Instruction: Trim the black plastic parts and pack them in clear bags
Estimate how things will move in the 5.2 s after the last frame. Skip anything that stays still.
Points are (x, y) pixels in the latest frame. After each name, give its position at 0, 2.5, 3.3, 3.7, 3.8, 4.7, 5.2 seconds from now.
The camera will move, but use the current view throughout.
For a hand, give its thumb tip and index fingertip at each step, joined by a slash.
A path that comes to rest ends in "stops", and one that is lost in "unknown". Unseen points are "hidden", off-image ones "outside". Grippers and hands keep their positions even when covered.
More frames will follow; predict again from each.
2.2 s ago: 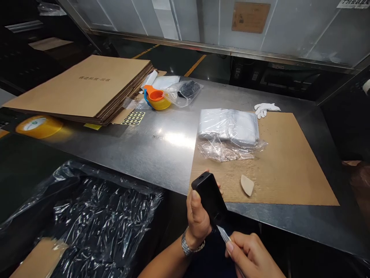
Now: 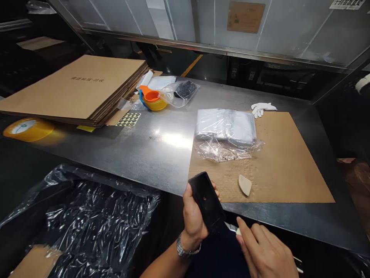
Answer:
black plastic part: (206, 202) (210, 203) (219, 211) (222, 218) (222, 219) (229, 225) (222, 210)
white utility knife: (242, 234) (240, 231) (226, 230) (231, 220) (233, 215) (250, 199) (239, 219)
left hand: (191, 181)/(208, 176) (194, 181)/(215, 184) (214, 185)/(230, 201) (218, 190)/(227, 205) (219, 192)/(228, 204) (223, 193)/(237, 202) (215, 186)/(234, 197)
right hand: (242, 236)/(237, 219) (225, 217)/(230, 228) (214, 234)/(228, 242) (218, 221)/(230, 229) (220, 216)/(225, 212) (234, 201)/(235, 198) (226, 223)/(230, 196)

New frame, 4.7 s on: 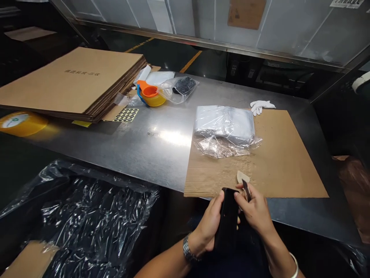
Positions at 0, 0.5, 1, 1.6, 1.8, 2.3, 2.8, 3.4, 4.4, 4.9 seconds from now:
black plastic part: (227, 219) (220, 203) (220, 203) (219, 202) (220, 201) (219, 198) (223, 196) (224, 194) (229, 198) (230, 198)
white utility knife: (248, 193) (237, 212) (243, 222) (243, 223) (250, 220) (278, 185) (276, 184) (283, 187) stops
left hand: (221, 188)/(235, 196) (213, 181)/(233, 192) (213, 179)/(232, 182) (211, 179)/(230, 188) (210, 178)/(229, 187) (210, 175)/(229, 179) (213, 174)/(231, 184) (216, 174)/(234, 184) (223, 174)/(241, 186) (224, 174)/(242, 188)
right hand: (232, 195)/(233, 192) (225, 216)/(228, 191) (230, 227)/(233, 190) (233, 229)/(231, 191) (242, 213)/(240, 188) (274, 183)/(276, 176) (270, 184)/(276, 176) (250, 208)/(245, 195) (234, 228)/(233, 218) (236, 228)/(236, 216)

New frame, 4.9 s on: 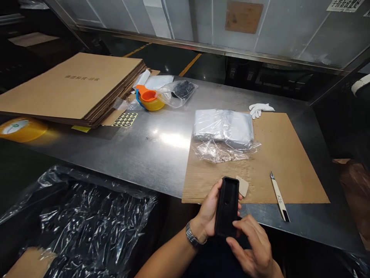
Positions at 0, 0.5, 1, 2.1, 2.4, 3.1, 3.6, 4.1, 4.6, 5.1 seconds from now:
black plastic part: (227, 207) (227, 205) (223, 183) (224, 187) stops
clear plastic bag: hidden hidden (231, 156) (231, 167) (228, 175) (226, 182) (243, 181) (244, 166) (249, 171) (239, 177)
left hand: (222, 180)/(240, 196) (221, 179)/(238, 193) (222, 174)/(218, 163) (218, 173)/(225, 163) (220, 171)/(228, 167) (223, 175)/(226, 178) (226, 179)/(229, 168) (225, 157)/(229, 162) (224, 157)/(222, 145) (233, 174)/(232, 179)
right hand: (233, 238)/(233, 226) (233, 235)/(234, 224) (237, 161)/(233, 160) (235, 166)/(232, 169) (232, 171)/(230, 174) (225, 179)/(228, 184) (234, 173)/(234, 175) (247, 165)/(246, 167) (257, 173)/(257, 175) (236, 179)/(232, 180)

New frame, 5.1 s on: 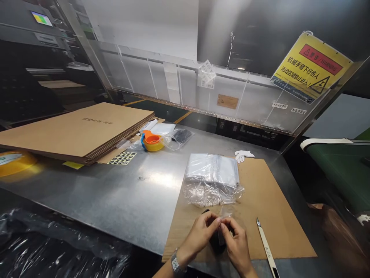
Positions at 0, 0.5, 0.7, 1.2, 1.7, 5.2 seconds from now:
black plastic part: (216, 236) (216, 236) (216, 236) (212, 234) (194, 260) hidden
clear plastic bag: (225, 222) (215, 225) (214, 218) (177, 222) (180, 224) hidden
left hand: (220, 217)/(219, 225) (212, 221)/(209, 232) (203, 227)/(202, 216) (176, 228)/(181, 219) (177, 232)/(182, 228) unknown
right hand: (222, 224)/(219, 226) (216, 230)/(220, 237) (214, 231)/(215, 238) (222, 233)/(221, 235) (201, 257)/(206, 265) (310, 201)/(300, 193)

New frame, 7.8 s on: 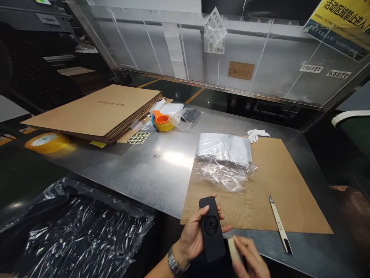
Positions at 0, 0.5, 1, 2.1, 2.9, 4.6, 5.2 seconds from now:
white utility knife: (280, 224) (280, 224) (280, 224) (280, 224) (275, 215) (219, 270) (218, 271)
black plastic part: (212, 228) (216, 259) (220, 255) (210, 228) (218, 237) (201, 215) (200, 215)
beige wedge-shaped pad: (234, 252) (220, 241) (230, 230) (242, 222) (252, 210) stops
left hand: (210, 208)/(216, 197) (216, 213)/(231, 242) (218, 221)/(231, 217) (208, 206)/(213, 210) (213, 213)/(231, 224) (188, 201)/(199, 189) (186, 204)/(198, 190)
right hand: (236, 263)/(233, 240) (227, 251)/(214, 232) (231, 243)/(221, 224) (245, 229)/(244, 214) (271, 215)/(275, 212) (216, 266)/outside (214, 265)/outside

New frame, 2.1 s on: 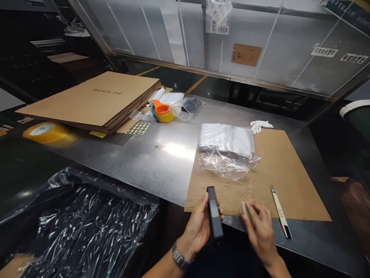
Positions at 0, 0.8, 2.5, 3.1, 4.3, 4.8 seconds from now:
white utility knife: (280, 212) (277, 204) (223, 254) (223, 254) hidden hidden
black plastic part: (214, 215) (223, 224) (205, 205) (204, 205) (194, 206) (193, 208)
beige wedge-shaped pad: (245, 210) (255, 199) stops
left hand: (212, 195)/(216, 199) (216, 201)/(234, 211) (192, 190)/(202, 179) (190, 192)/(201, 180) (174, 199)/(184, 182) (171, 205)/(182, 184)
right hand: (247, 216)/(246, 202) (272, 203)/(276, 201) (220, 249)/(222, 276) (218, 248)/(220, 277) unknown

